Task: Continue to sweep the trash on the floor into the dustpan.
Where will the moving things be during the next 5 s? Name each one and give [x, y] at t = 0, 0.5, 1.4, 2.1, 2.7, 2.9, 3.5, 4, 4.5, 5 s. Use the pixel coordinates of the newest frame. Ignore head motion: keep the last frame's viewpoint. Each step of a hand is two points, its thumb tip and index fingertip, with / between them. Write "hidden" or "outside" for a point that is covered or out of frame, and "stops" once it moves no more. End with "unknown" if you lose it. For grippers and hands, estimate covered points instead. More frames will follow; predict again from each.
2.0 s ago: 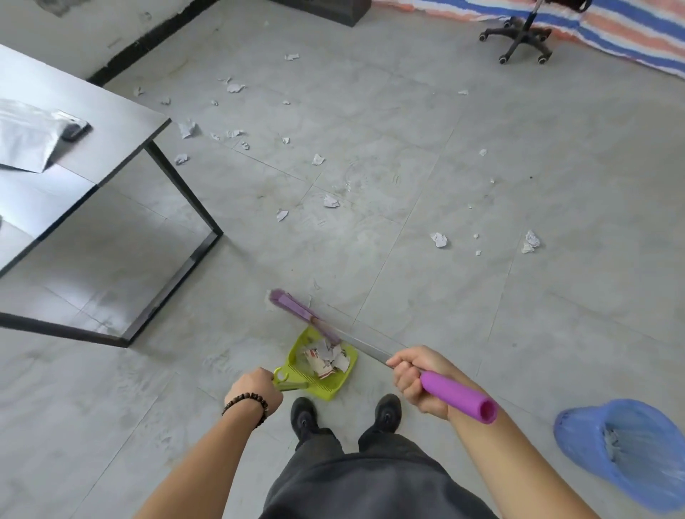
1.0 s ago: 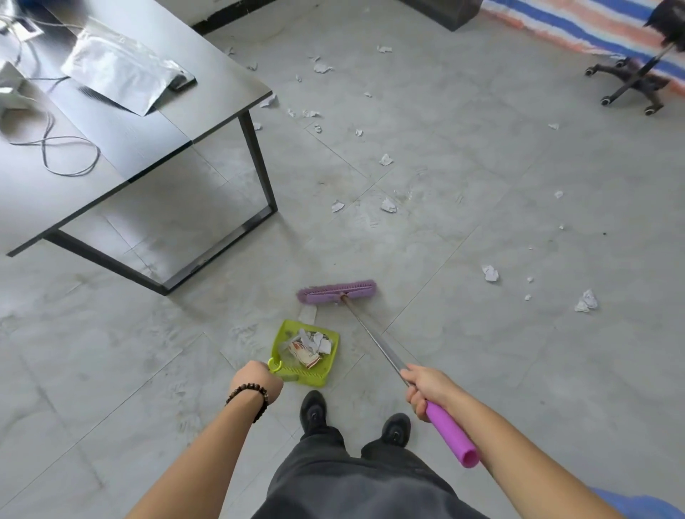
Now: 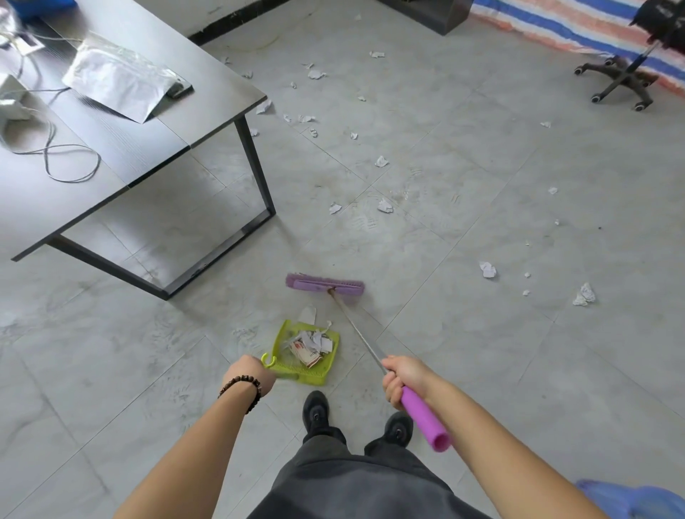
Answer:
purple broom with metal pole: [364, 339] [359, 339] [339, 336] [403, 230] [397, 134] [403, 146] [438, 120] [428, 128] [410, 105] [406, 152]
lime green long-handled dustpan: [304, 352] [290, 356] [267, 356] [315, 225] [348, 156] [347, 151] [355, 137] [362, 145] [351, 145] [349, 146]
pile of paper scraps: [309, 347] [297, 352] [275, 353] [319, 222] [351, 154] [350, 149] [359, 136] [366, 144] [355, 144] [353, 145]
crumpled white paper scrap: [381, 162] [381, 162] [381, 162] [381, 162] [381, 162] [381, 162] [381, 162] [381, 162] [393, 66] [382, 99]
left hand: [259, 377]/[264, 383] [239, 369]/[242, 374] [215, 370]/[220, 377] [276, 249]/[281, 254] [313, 174]/[316, 178] [313, 164]/[316, 168] [316, 150]/[322, 155] [326, 153]/[330, 158] [317, 158]/[321, 162] [313, 160]/[317, 164]
right hand: [381, 368]/[375, 362] [400, 355]/[413, 364] [379, 341]/[392, 348] [411, 266]/[428, 259] [405, 155]/[411, 152] [421, 170]/[423, 170] [442, 138]/[447, 137] [426, 148]/[431, 143] [410, 121]/[411, 121] [416, 180]/[413, 182]

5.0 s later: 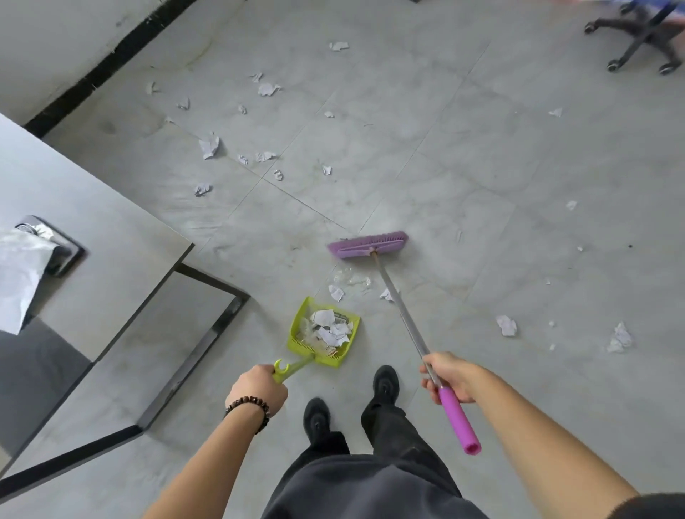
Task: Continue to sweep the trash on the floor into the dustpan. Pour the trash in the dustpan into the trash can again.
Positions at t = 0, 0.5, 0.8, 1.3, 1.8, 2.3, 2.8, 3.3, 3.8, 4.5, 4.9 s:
purple broom with metal pole: [405, 314] [425, 369] [415, 365] [396, 388] [384, 374] [379, 497] outside outside outside outside outside
lime green long-handled dustpan: [322, 333] [320, 356] [321, 360] [323, 361] [307, 381] [303, 406] outside outside outside outside outside
pile of paper scraps: [327, 330] [325, 361] [327, 366] [329, 368] [311, 385] [308, 427] outside outside outside outside outside
crumpled white paper scrap: [359, 257] [350, 314] [350, 314] hidden hidden hidden hidden hidden hidden hidden hidden
left hand: [273, 385]/[281, 384] [261, 387]/[274, 381] [267, 382]/[277, 378] [268, 381]/[277, 378] [259, 407]/[265, 409] [281, 427]/[283, 433] outside outside outside outside outside
right hand: [425, 367]/[423, 374] [448, 417]/[441, 427] [423, 404]/[417, 415] [431, 413]/[445, 444] [400, 438]/[393, 436] outside outside outside outside outside outside

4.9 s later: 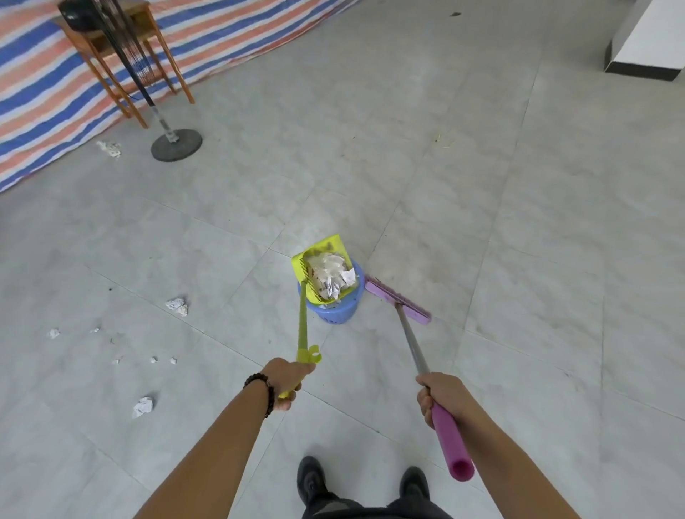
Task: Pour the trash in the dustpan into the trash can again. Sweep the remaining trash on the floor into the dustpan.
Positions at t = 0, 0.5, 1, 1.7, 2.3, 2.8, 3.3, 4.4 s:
purple broom with metal pole: [414, 348] [400, 361] [408, 360] [413, 367] [414, 367] [421, 364] [396, 390] [61, 356]
lime green long-handled dustpan: [323, 273] [317, 269] [321, 272] [310, 255] [324, 261] [316, 272] [254, 321] outside
pile of paper scraps: [331, 274] [324, 272] [325, 278] [332, 295] stops
left hand: [314, 366]/[302, 379] [312, 356]/[301, 369] [288, 404]/[282, 410] [271, 414]/[269, 415] [270, 413]/[268, 413] [294, 403]/[283, 416] [255, 391]/[256, 418] [3, 506]/[0, 509]
right hand: [417, 384]/[417, 387] [406, 391]/[407, 394] [414, 395]/[412, 398] [418, 399]/[418, 403] [421, 400]/[421, 403] [425, 390]/[428, 395] [393, 421]/[397, 419] [93, 360]/[107, 366]

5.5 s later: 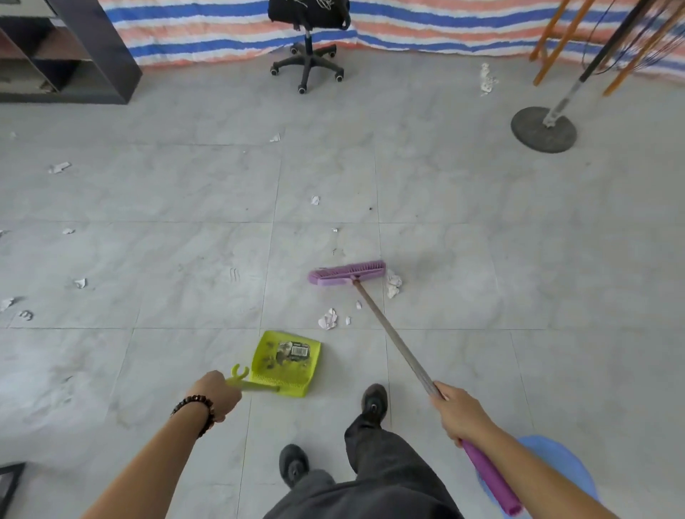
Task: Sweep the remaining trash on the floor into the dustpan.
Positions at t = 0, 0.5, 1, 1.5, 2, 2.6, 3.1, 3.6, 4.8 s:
purple broom with metal pole: [402, 348] [406, 314] [375, 358] [338, 377] [309, 360] [341, 272] [348, 151] [365, 202] [314, 216]
lime green long-handled dustpan: [285, 364] [309, 349] [294, 355] [284, 361] [263, 378] [267, 295] [307, 214] [302, 214] [265, 227]
crumpled white paper ball: [329, 319] [329, 319] [292, 327] [277, 339] hidden hidden hidden hidden hidden
large crumpled white paper wad: [394, 284] [390, 278] [320, 326] hidden hidden hidden hidden hidden hidden
small white paper scrap: [315, 200] [315, 200] [315, 200] [315, 200] [315, 200] [315, 200] [315, 200] [312, 170] hidden
left hand: [226, 395]/[222, 392] [258, 385]/[258, 389] [253, 381]/[254, 385] [251, 384]/[251, 389] [216, 400]/[220, 406] [226, 320]/[231, 321] [269, 248]/[275, 251] [253, 246]/[260, 251] [251, 254]/[253, 254]
right hand: [434, 393]/[427, 391] [405, 364]/[404, 353] [404, 402]/[396, 398] [360, 427]/[352, 414] [323, 405]/[318, 397] [342, 310]/[346, 315] [358, 168]/[354, 175] [383, 218]/[383, 227] [332, 237]/[326, 243]

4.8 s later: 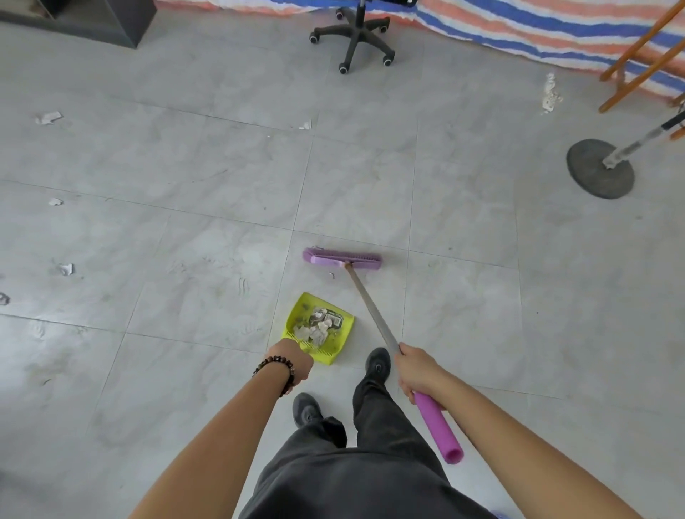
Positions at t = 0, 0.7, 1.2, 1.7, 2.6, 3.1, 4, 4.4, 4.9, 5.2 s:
purple broom with metal pole: [380, 321] [385, 231] [400, 104] [335, 29] outside [318, 35] [83, 61] outside outside outside
lime green long-handled dustpan: [318, 329] [320, 269] [320, 120] [271, 61] [251, 35] [267, 53] [36, 137] outside outside outside
small white paper scrap: [66, 269] [66, 269] [66, 269] [66, 269] [66, 269] [66, 269] [66, 269] [0, 219] outside outside
left hand: [297, 366]/[301, 370] [284, 298]/[289, 300] [296, 166]/[302, 170] [248, 84]/[253, 91] [239, 53]/[239, 48] [248, 81]/[251, 79] [78, 175]/[78, 165] outside outside outside
right hand: [404, 364]/[391, 362] [397, 255]/[405, 266] [414, 138]/[416, 133] [342, 47]/[342, 51] outside [342, 46]/[340, 52] [139, 64]/[132, 61] [29, 82]/[26, 88] outside outside

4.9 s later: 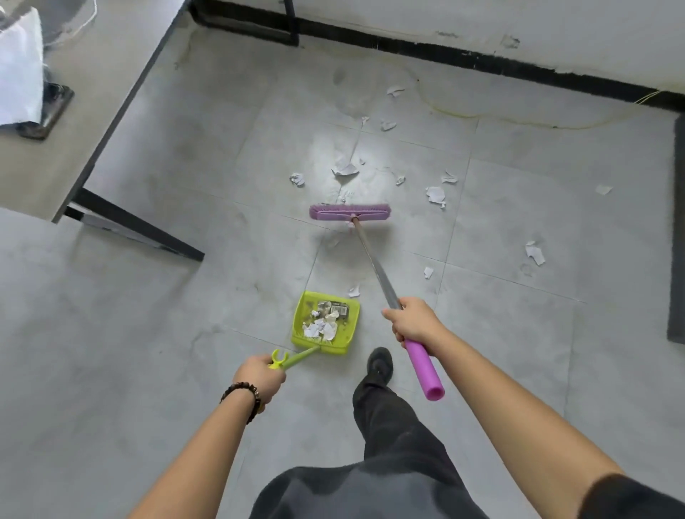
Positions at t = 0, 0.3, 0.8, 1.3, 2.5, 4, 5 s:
purple broom with metal pole: [383, 280] [360, 236] [344, 346] [341, 321] [406, 367] [547, 282] [549, 325]
lime green long-handled dustpan: [324, 324] [314, 298] [263, 323] [253, 332] [316, 323] [441, 275] [449, 254]
oblong white paper scrap: [534, 253] [534, 253] [534, 253] [534, 253] [534, 253] [534, 253] [555, 241]
left hand: [273, 378]/[281, 378] [275, 363]/[287, 358] [265, 358]/[256, 365] [216, 370]/[223, 373] [251, 341]/[266, 346] [379, 284]/[377, 295] [387, 252]/[389, 263]
right hand: [387, 314]/[390, 319] [375, 265]/[370, 268] [365, 398]/[356, 396] [344, 370]/[338, 362] [404, 414]/[400, 430] [531, 316]/[529, 325] [535, 366]/[514, 378]

